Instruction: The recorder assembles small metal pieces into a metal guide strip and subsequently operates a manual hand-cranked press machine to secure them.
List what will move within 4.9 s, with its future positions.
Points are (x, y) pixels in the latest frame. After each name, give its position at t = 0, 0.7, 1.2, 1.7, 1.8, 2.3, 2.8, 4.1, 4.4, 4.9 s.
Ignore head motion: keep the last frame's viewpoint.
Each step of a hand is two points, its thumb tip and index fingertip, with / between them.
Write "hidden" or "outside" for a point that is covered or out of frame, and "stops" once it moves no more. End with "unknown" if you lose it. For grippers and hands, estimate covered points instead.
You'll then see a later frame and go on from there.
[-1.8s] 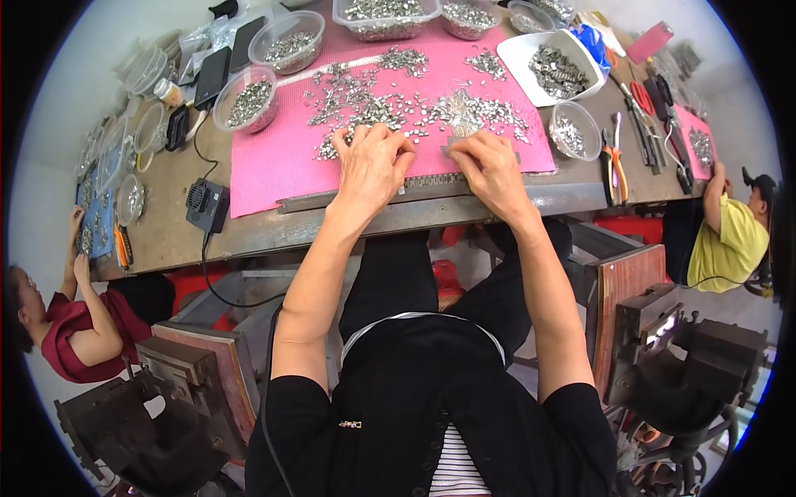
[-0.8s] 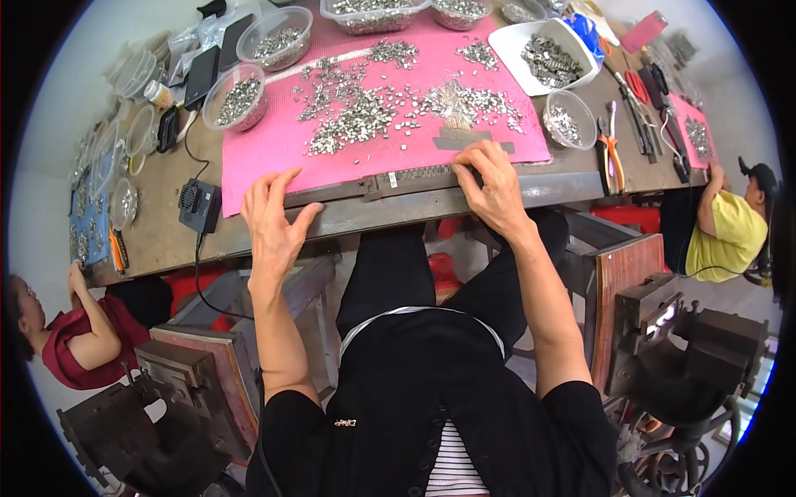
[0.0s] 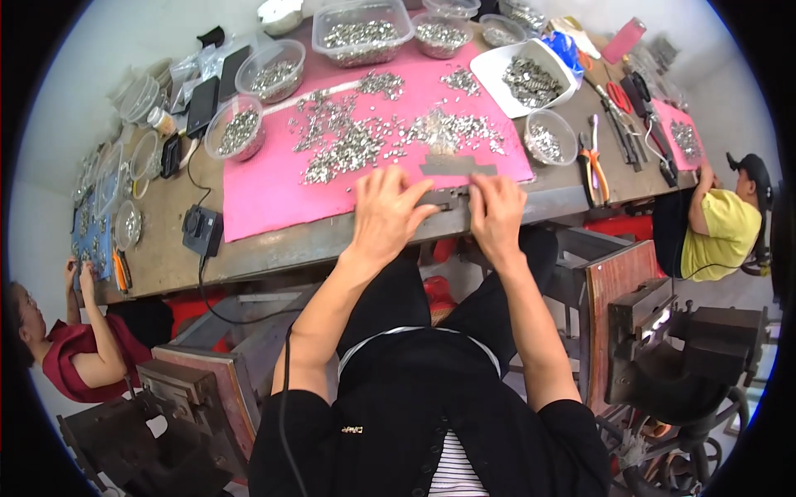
dark metal guide jig: (429, 201) (403, 208) (403, 206) (414, 204) (412, 205) (416, 206) (415, 207) (401, 208) stops
left hand: (430, 211)/(428, 183) (419, 216)/(411, 182) stops
right hand: (473, 187)/(475, 172) (467, 102)/(467, 96) (460, 106)/(463, 104) (442, 201)/(444, 196) (443, 201)/(444, 196) (444, 203)/(444, 195) (447, 211)/(444, 200) (413, 97)/(414, 92) stops

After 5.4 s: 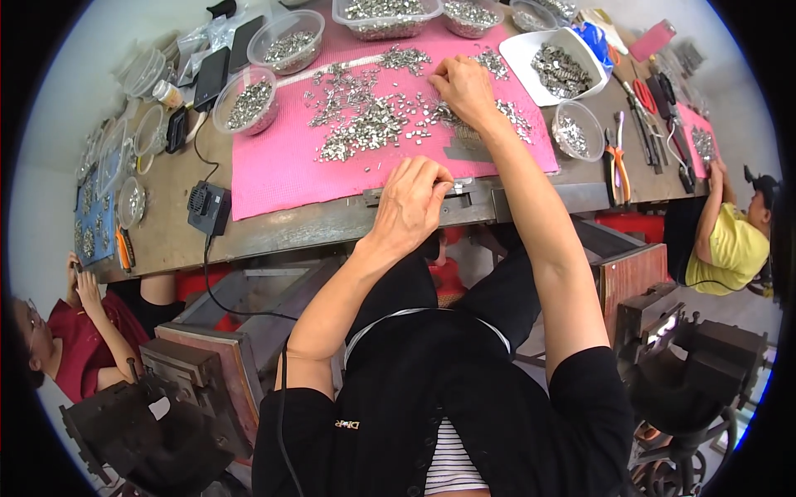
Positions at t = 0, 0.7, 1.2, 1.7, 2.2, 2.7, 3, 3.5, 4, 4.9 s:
left hand: (442, 184)/(442, 178) (446, 192)/(444, 184) (433, 80)/(430, 73) (427, 131)/(416, 132) (417, 156)/(411, 152) (415, 157)/(413, 152) (415, 155)/(412, 149) (426, 178)/(425, 172) (433, 187)/(430, 181) (435, 190)/(434, 183)
right hand: (432, 76)/(440, 73) (459, 145)/(466, 141) (461, 160)/(465, 156) (453, 184)/(456, 178) (451, 190)/(450, 182) (476, 144)/(467, 131) (487, 157)/(480, 150) (475, 143)/(480, 140) (474, 163)/(477, 161) (460, 184)/(464, 180)

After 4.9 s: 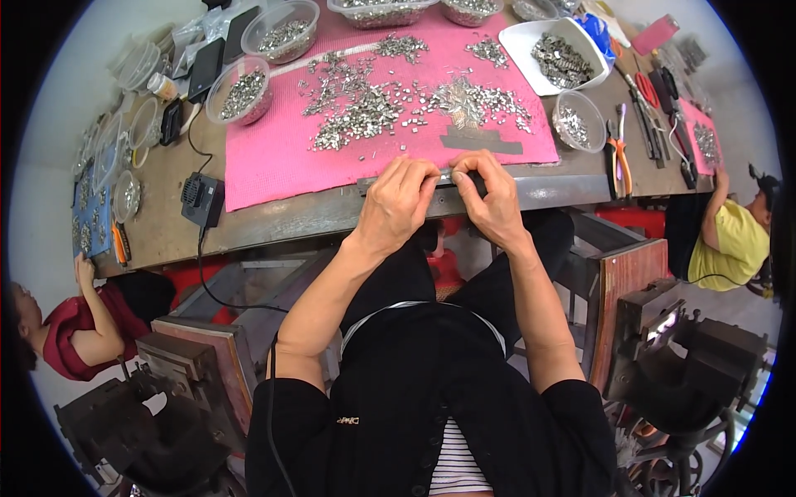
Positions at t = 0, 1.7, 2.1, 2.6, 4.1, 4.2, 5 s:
left hand: (432, 179)/(431, 173) (436, 118)/(434, 111) (437, 113)/(436, 107) (430, 112)/(431, 106) (420, 169)/(413, 164) (421, 170)/(412, 165) (435, 172)/(432, 169)
right hand: (458, 174)/(462, 170) (479, 133)/(476, 125) (483, 136)/(482, 131) (482, 132)/(474, 126) (452, 174)/(455, 169) (453, 174)/(455, 170) (471, 164)/(465, 156)

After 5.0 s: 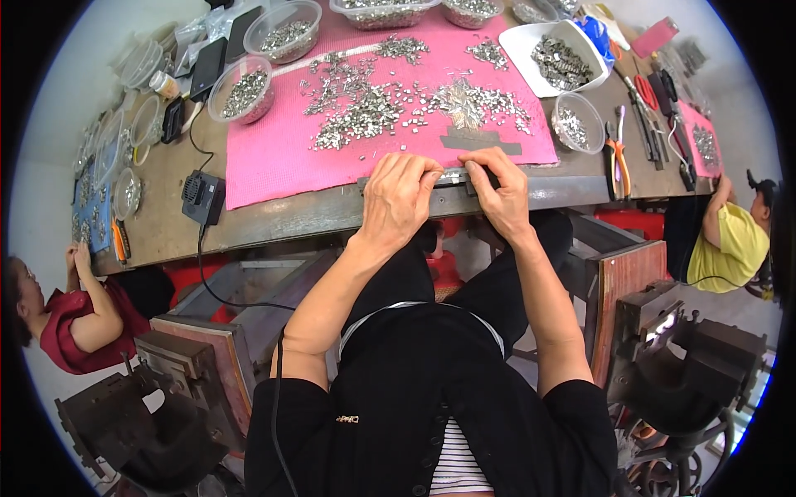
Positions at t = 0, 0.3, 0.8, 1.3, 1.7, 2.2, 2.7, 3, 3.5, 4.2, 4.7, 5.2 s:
left hand: (434, 172)/(432, 169) (437, 179)/(436, 173) (343, 118)/(338, 96) (335, 100)/(340, 88) (354, 106)/(357, 98) (384, 136)/(389, 129) (367, 154)/(372, 149) (372, 161)/(372, 155) (372, 157)/(368, 153) (357, 159)/(352, 153) (382, 166)/(380, 163) (396, 179)/(393, 173)
right hand: (470, 164)/(464, 156) (470, 165)/(464, 158) (409, 103)/(404, 96) (358, 86)/(354, 82) (405, 101)/(404, 99) (441, 150)/(445, 143) (439, 156)/(440, 150) (419, 175)/(420, 170) (415, 180)/(415, 174) (397, 153)/(395, 147) (396, 146)/(403, 140) (405, 145)/(409, 140)

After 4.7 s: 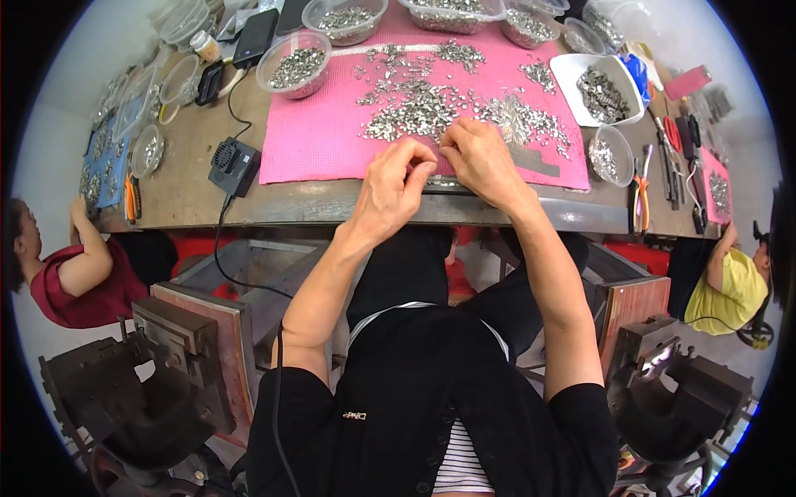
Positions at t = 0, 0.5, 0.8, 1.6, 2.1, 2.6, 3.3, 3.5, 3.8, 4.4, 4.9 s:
left hand: (428, 165)/(426, 162) (438, 181)/(437, 174) (440, 186)/(440, 179) (434, 148)/(420, 146) (428, 155)/(421, 149) (429, 152)/(427, 147) (454, 182)/(454, 175) (455, 184)/(455, 176) (457, 188)/(455, 180) (439, 140)/(432, 133) (436, 140)/(426, 134)
right hand: (441, 148)/(448, 144) (450, 149)/(456, 144) (478, 155)/(483, 152) (467, 181)/(469, 175) (459, 187)/(461, 181) (452, 134)/(448, 125) (485, 149)/(487, 142) (483, 155)/(487, 150) (479, 176)/(481, 168) (471, 186)/(472, 180) (468, 167)/(467, 157)

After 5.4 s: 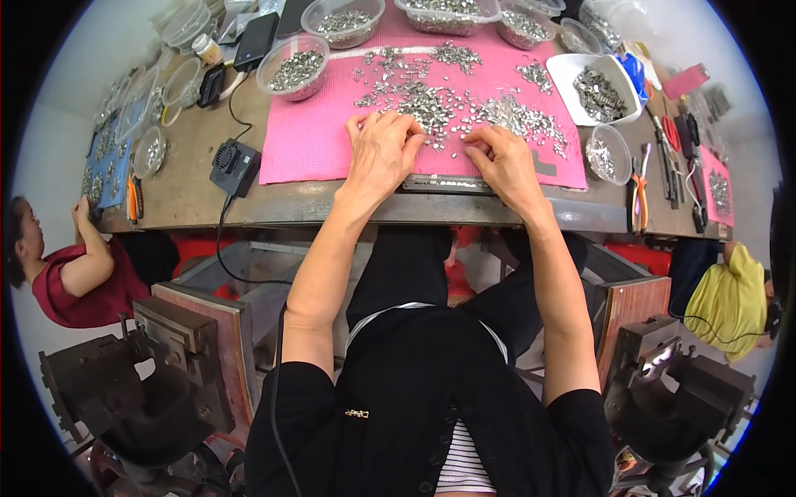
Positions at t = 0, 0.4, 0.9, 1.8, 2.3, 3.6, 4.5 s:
dark metal guide jig: (451, 185) (451, 185) (451, 185) (475, 190) (480, 191) (479, 190) (659, 359)
left hand: (425, 140)/(418, 135) (431, 142)/(424, 136) (429, 153)/(427, 148) (464, 178)/(465, 173) (466, 183)/(467, 177) (421, 196)/(415, 168) (656, 325)/(664, 325)
right hand: (467, 151)/(471, 144) (471, 154)/(473, 148) (475, 185)/(478, 179) (510, 170)/(509, 164) (511, 171)/(509, 164) (501, 216)/(511, 179) (619, 355)/(626, 377)

